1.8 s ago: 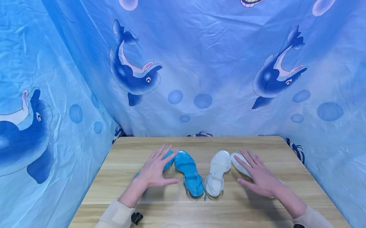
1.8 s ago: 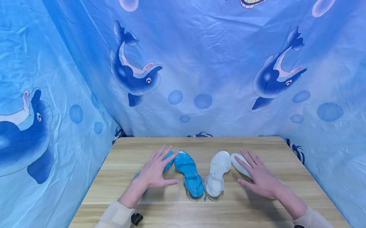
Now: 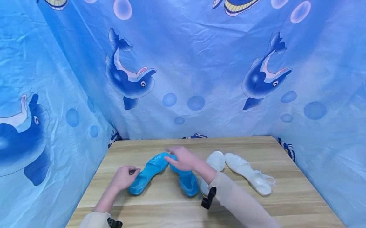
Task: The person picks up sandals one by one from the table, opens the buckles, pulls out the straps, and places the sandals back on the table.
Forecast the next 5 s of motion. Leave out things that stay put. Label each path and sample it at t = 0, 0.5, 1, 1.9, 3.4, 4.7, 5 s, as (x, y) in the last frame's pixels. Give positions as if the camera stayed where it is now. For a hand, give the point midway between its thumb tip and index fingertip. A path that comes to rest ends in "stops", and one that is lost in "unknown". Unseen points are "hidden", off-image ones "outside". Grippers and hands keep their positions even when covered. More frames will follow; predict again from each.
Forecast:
left hand: (135, 172) (137, 175) (136, 176) (132, 178) (139, 180) stops
right hand: (160, 155) (143, 169) (139, 179) (137, 179) (139, 181) (138, 177) (137, 178)

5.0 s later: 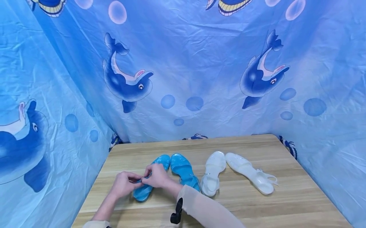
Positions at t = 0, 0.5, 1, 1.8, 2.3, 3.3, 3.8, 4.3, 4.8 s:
left hand: (139, 182) (139, 184) (138, 183) (138, 183) (138, 183) (138, 183) (138, 182) (137, 180) (136, 173)
right hand: (138, 180) (137, 181) (136, 181) (137, 181) (137, 181) (136, 181) (137, 180) (136, 178) (133, 173)

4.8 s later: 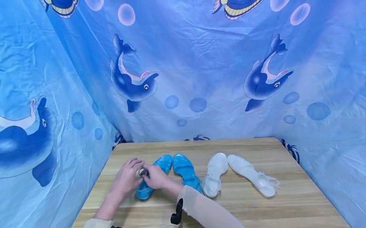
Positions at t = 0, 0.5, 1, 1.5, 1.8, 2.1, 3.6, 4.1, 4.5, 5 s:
left hand: (139, 172) (141, 177) (143, 179) stops
right hand: (136, 172) (142, 175) (143, 180) (146, 182) (145, 181) (146, 180) (143, 180) stops

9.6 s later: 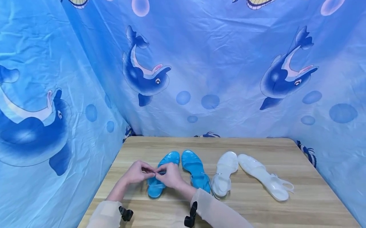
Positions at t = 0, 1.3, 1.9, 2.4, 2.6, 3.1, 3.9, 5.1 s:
left hand: (152, 174) (151, 175) (152, 177) (151, 177) (152, 177) (154, 178) (153, 177) (187, 169)
right hand: (150, 175) (149, 175) (151, 177) (156, 180) (155, 177) (154, 178) (154, 178) (193, 167)

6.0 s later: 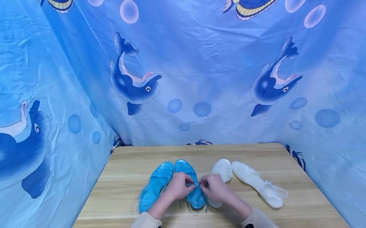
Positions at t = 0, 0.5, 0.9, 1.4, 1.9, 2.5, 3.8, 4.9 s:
right hand: (197, 187) (194, 188) (192, 191) (192, 190) (193, 191) (190, 190) stops

